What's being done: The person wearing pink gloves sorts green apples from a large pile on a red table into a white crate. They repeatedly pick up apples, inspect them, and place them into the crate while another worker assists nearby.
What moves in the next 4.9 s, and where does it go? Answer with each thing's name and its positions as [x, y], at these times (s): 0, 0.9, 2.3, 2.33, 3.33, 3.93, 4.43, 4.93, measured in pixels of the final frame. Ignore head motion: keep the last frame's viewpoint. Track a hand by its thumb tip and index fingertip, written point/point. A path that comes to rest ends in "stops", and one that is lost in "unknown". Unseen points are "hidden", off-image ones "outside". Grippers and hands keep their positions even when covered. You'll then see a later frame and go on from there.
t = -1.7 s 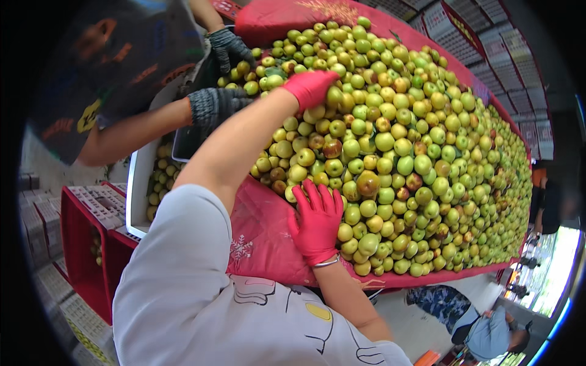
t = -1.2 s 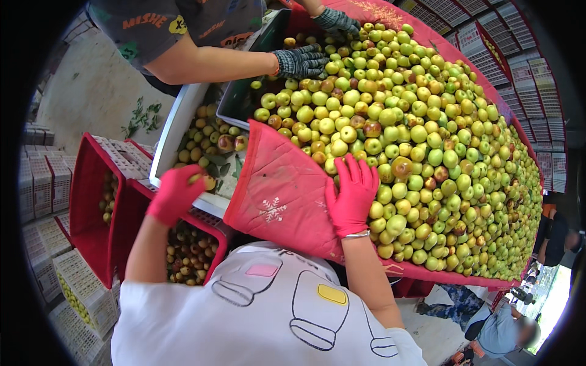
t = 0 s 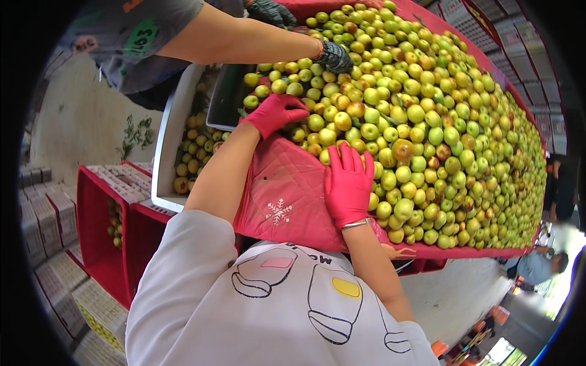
large brownish apple: [403, 150] [403, 150] [403, 150] [403, 150] [403, 150] [345, 137] [338, 131] [338, 131]
red-blotched apple: hidden hidden hidden hidden hidden [357, 110] [325, 97] hidden
left hand: [303, 117]/[304, 112] [345, 119]/[340, 89] [400, 138]/[407, 118] [398, 140]/[404, 119] [268, 155]/[269, 147] [365, 123]/[365, 101] [336, 97]/[337, 91] [266, 124]/[270, 120]
right hand: [328, 169]/[333, 148] [324, 172]/[330, 150] [330, 165]/[339, 144] [330, 166]/[340, 143] [339, 171]/[339, 157] stops

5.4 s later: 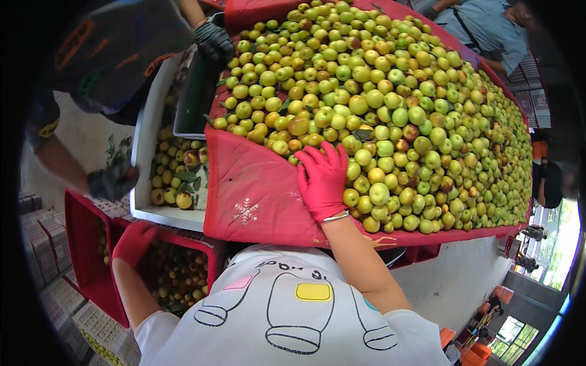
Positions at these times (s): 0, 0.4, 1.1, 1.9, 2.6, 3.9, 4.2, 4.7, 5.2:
left hand: [151, 232]/[154, 230] [353, 121]/[361, 106] [254, 102]/[253, 88] [274, 114]/[263, 85] [302, 116]/[296, 89] [264, 104]/[256, 77] [244, 79]/[234, 72] [275, 114]/[263, 87] [263, 115]/[258, 87]
right hand: [302, 167]/[301, 154] [305, 159]/[309, 144] [287, 158]/[289, 153] [304, 167]/[302, 157] [300, 160]/[297, 143] [281, 136]/[289, 112] [252, 115]/[266, 87] [291, 152]/[300, 128] [326, 140]/[342, 116]

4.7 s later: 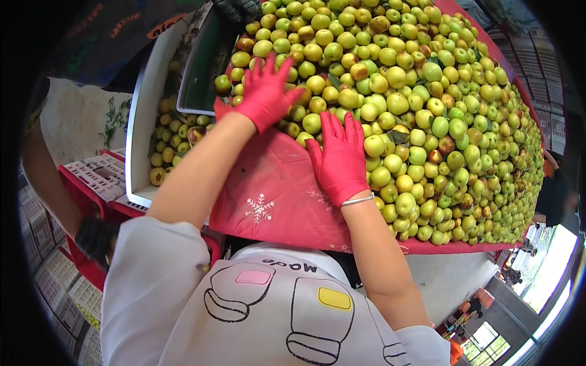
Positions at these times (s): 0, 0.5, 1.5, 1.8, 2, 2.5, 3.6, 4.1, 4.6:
large green apple: hidden hidden hidden hidden hidden hidden [335, 103] [134, 187] hidden
left hand: [296, 92]/[285, 59] [282, 92]/[279, 59] [332, 105]/[328, 92] [324, 111]/[312, 109] [322, 100]/[321, 95] [353, 113]/[368, 90] [315, 74]/[349, 72] [120, 178]/[124, 169] [103, 196]/[100, 186]
right hand: [312, 141]/[326, 115] [353, 132]/[376, 108] [339, 162]/[377, 131] [334, 164]/[372, 131] [332, 164]/[366, 132] [334, 168]/[358, 140] [335, 157]/[353, 127] [345, 159]/[360, 132] [336, 161]/[352, 133]

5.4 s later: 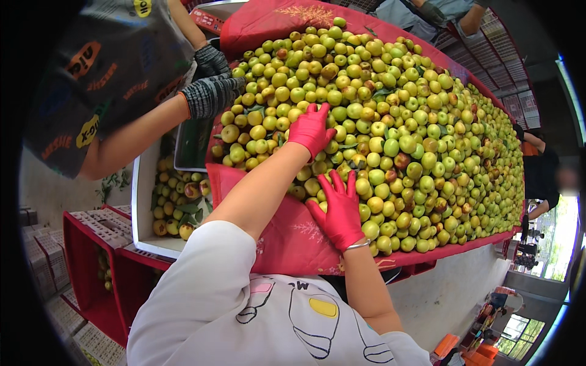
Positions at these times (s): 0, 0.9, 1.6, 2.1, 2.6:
left hand: [328, 133]/[326, 109] [265, 158]/[256, 134] [254, 135]/[246, 136] [197, 151]/[205, 148] [120, 233]/[121, 231]
right hand: [310, 204]/[322, 176] [312, 211]/[321, 186] [341, 185]/[352, 163] [317, 210]/[327, 192] [315, 211]/[326, 189]

